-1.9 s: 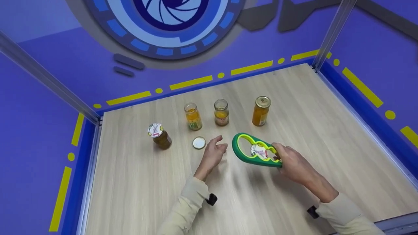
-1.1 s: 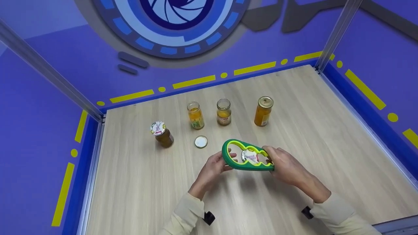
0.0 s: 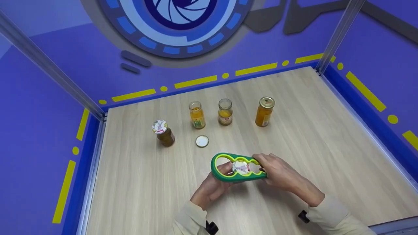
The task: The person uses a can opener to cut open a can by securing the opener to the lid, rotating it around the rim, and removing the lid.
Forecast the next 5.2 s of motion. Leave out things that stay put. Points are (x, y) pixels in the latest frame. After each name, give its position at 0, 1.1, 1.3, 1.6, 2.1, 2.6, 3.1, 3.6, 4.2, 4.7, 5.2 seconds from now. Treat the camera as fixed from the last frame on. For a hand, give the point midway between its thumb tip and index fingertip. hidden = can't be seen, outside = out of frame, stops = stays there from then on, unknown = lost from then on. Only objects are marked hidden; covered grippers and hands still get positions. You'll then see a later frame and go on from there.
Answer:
green and yellow jar opener: (240, 168) (240, 173) (240, 173) (240, 173) (243, 164) (253, 156) (264, 152) (268, 151) stops
patterned white jar lid: (240, 168) (241, 173) (241, 172) (241, 174) (240, 176) (228, 162) (225, 143) (227, 134) (232, 135) stops
left hand: (239, 165) (245, 173) (246, 173) (246, 173) (241, 164) (228, 156) (226, 142) (231, 135) stops
right hand: (257, 169) (258, 169) (258, 169) (258, 170) (261, 167) (270, 164) (282, 160) (286, 158) stops

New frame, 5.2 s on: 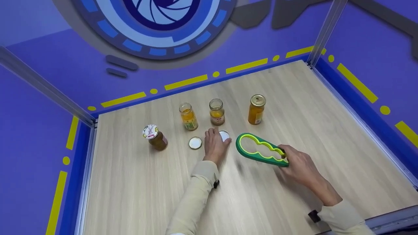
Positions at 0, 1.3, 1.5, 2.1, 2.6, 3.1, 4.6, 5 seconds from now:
green and yellow jar opener: (263, 150) (262, 148) (262, 148) (263, 146) (263, 145) (263, 145) (247, 147) (241, 148)
patterned white jar lid: (150, 132) (150, 132) (150, 132) (150, 132) (150, 132) (150, 134) (188, 167) (207, 163)
glass jar with brown contents: (157, 140) (157, 140) (157, 140) (157, 140) (155, 139) (156, 141) (191, 174) (209, 171)
left hand: (227, 136) (187, 147) (176, 150) (152, 143) (158, 136) (159, 138) (196, 170) (214, 166)
right hand: (280, 157) (279, 155) (279, 155) (280, 154) (279, 153) (280, 153) (264, 153) (257, 154)

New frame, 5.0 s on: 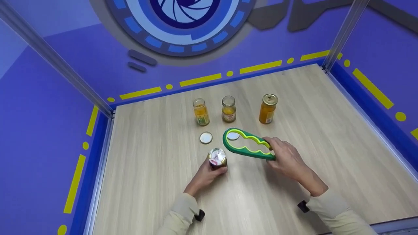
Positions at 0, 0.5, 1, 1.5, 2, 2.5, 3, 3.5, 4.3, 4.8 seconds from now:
green and yellow jar opener: (250, 144) (241, 147) (239, 148) (237, 149) (239, 151) (240, 152) (240, 152) (239, 153) (242, 159) (238, 185)
patterned white jar lid: (217, 156) (232, 151) (238, 149) (237, 149) (239, 151) (241, 152) (241, 153) (240, 153) (242, 158) (239, 183)
glass jar with brown contents: (218, 164) (232, 160) (236, 160) (236, 161) hidden hidden hidden hidden hidden hidden
left hand: (223, 160) (238, 157) (245, 157) (245, 158) (244, 157) (245, 157) (246, 158) (247, 157) (250, 166) unknown
right hand: (266, 151) (257, 152) (255, 151) (255, 151) (256, 162) (258, 163) (256, 161) (258, 159) (260, 160) (252, 175)

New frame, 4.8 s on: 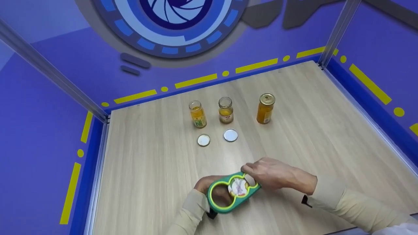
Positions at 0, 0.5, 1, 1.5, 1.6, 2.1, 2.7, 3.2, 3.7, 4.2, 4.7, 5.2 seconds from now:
green and yellow jar opener: (238, 188) (235, 183) (248, 169) (253, 163) (253, 163) (254, 160) (255, 158) (255, 156) (254, 156) stops
patterned white jar lid: (238, 187) (235, 182) (248, 168) (254, 163) (254, 162) (256, 160) (256, 157) (257, 156) (255, 155) stops
glass jar with brown contents: hidden (227, 198) (208, 196) (189, 182) (187, 179) (170, 154) (166, 129) (167, 123) (169, 124) stops
right hand: (251, 178) (249, 178) (262, 170) (268, 167) (268, 166) (270, 164) (270, 163) (271, 162) (270, 161) (268, 159) stops

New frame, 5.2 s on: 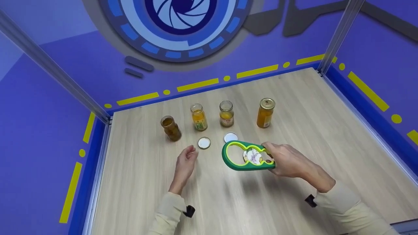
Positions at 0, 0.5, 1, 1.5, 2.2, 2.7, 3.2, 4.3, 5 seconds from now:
green and yellow jar opener: (251, 157) (247, 159) (241, 166) (236, 174) (233, 180) (234, 181) (233, 182) (236, 175) (239, 173)
patterned white jar lid: (253, 156) (248, 159) (242, 166) (236, 173) (233, 179) (234, 181) (233, 182) (225, 183) (195, 177)
left hand: (197, 150) (216, 152) (227, 162) (231, 172) (236, 177) (238, 178) (238, 180) (229, 175) (198, 171)
right hand: (266, 161) (261, 161) (253, 166) (249, 173) (244, 179) (245, 180) (245, 181) (248, 175) (253, 173)

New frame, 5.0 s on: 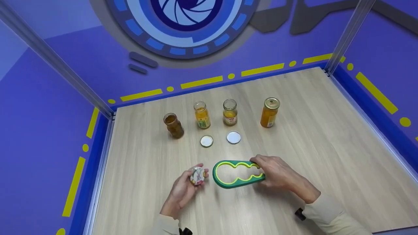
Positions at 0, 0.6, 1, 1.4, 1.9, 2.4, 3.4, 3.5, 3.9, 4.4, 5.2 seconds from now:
green and yellow jar opener: (242, 173) (245, 171) (246, 170) (248, 169) (249, 169) (251, 168) (259, 166) (261, 164) (271, 161) (286, 155) (307, 144)
patterned white jar lid: (197, 176) (172, 152) (172, 148) (175, 147) (178, 148) stops
left hand: (200, 169) (178, 152) (177, 147) (181, 147) (183, 148) (183, 148) (184, 144) (187, 143) (207, 138) (231, 130) (265, 114)
right hand: (255, 173) (259, 172) (260, 171) (262, 171) (263, 172) (265, 171) (274, 169) (275, 168) (286, 166) (300, 163) (322, 154)

